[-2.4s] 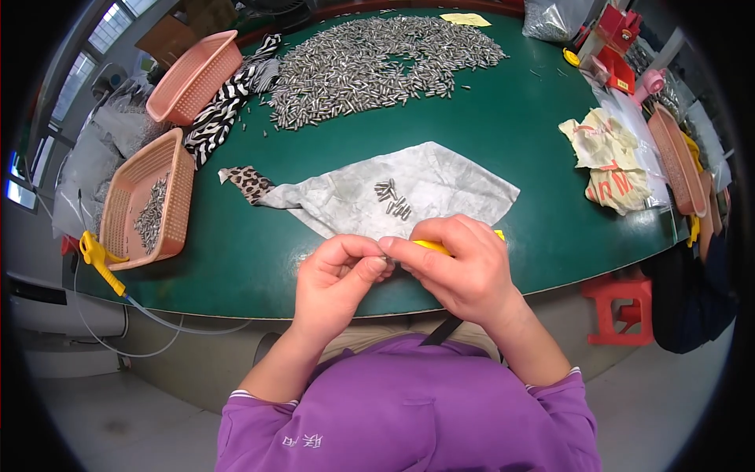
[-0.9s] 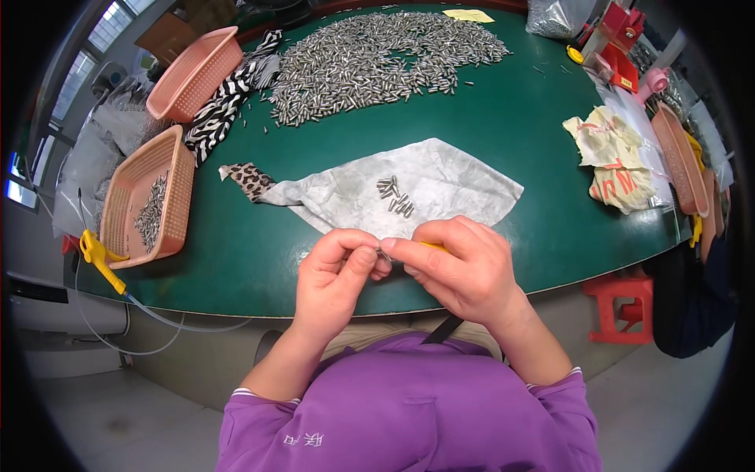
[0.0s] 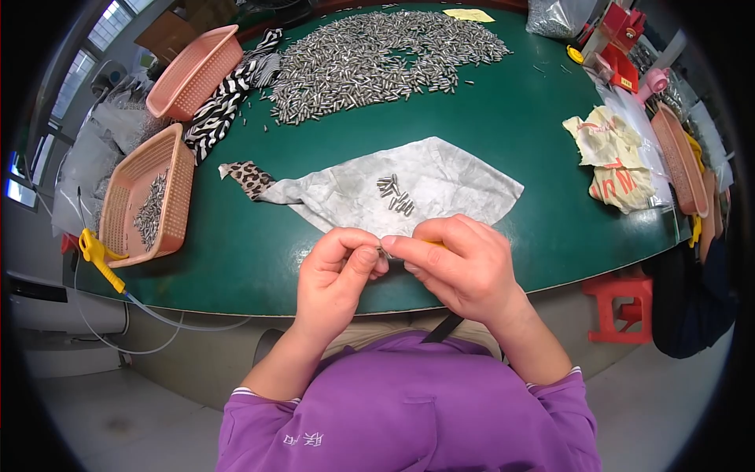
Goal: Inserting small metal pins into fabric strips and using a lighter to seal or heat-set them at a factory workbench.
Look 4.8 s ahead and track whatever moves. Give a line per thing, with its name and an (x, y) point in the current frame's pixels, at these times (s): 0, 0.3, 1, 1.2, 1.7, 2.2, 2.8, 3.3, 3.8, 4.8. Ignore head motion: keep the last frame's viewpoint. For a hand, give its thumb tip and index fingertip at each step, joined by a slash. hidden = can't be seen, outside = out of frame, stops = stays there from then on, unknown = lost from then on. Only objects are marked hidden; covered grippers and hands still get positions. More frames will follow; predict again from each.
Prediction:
left hand: (369, 245)/(376, 246) (382, 254)/(388, 261) (384, 257)/(387, 259) (377, 250)/(382, 252) (374, 250)/(377, 250) (382, 259)/(380, 250) (379, 260)/(374, 248) (376, 257)/(375, 248) (374, 255)/(380, 250) (380, 260)/(371, 245)

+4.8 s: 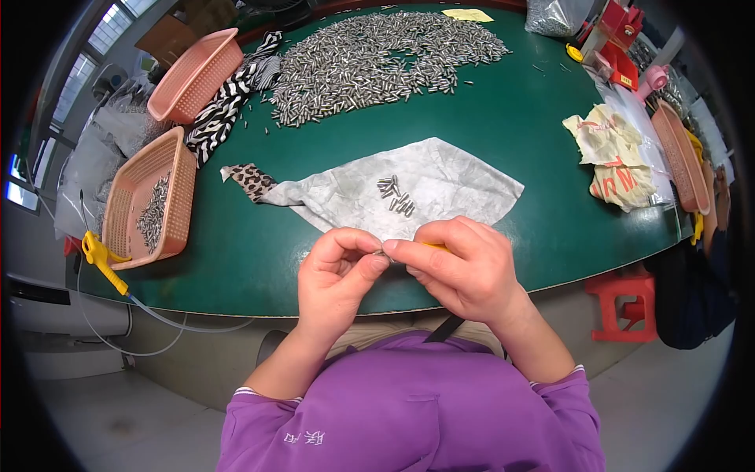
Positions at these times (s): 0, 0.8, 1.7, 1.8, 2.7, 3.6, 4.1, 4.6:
yellow utility knife: (439, 248) (441, 230) (442, 243) (443, 242) (440, 260) (433, 250) stops
left hand: (381, 261)/(372, 246) (365, 252)/(369, 246) (353, 204)/(357, 190) (374, 201)/(377, 184) (387, 258)/(384, 245) (376, 256)/(373, 239) (377, 259)/(368, 247) (380, 261)/(371, 250)
right hand: (413, 266)/(394, 245) (419, 238)/(416, 215) (420, 246)/(422, 235) (419, 245)/(421, 234) (419, 259)/(413, 243) (412, 257)/(406, 229) (407, 266)/(394, 245) unknown

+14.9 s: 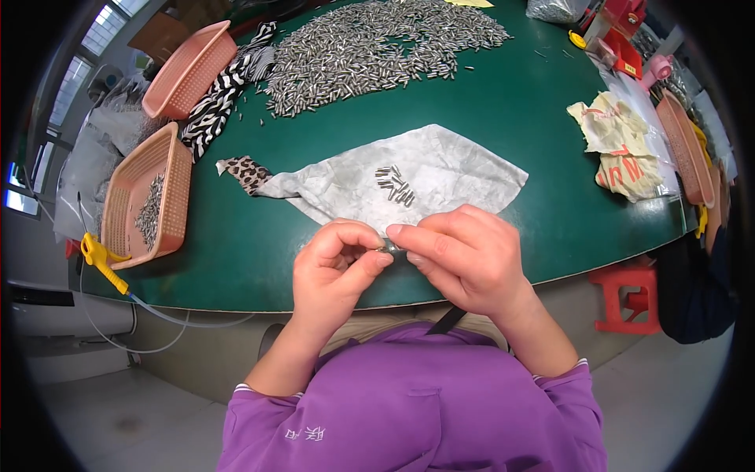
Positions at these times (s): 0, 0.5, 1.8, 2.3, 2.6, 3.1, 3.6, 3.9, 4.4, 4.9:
small metal pin: hidden hidden hidden hidden (361, 191) (379, 247) stops
left hand: (384, 258)/(376, 245) (383, 255)/(374, 245) (329, 182)/(330, 171) (376, 175)/(371, 168) (354, 192)/(349, 190) (372, 252)/(374, 235) (375, 252)/(377, 244) stops
right hand: (417, 251)/(399, 230) (410, 261)/(393, 239) (418, 248)/(419, 233) (417, 244)/(415, 232) (412, 251)/(413, 225) (420, 248)/(398, 223) (415, 260)/(398, 244) stops

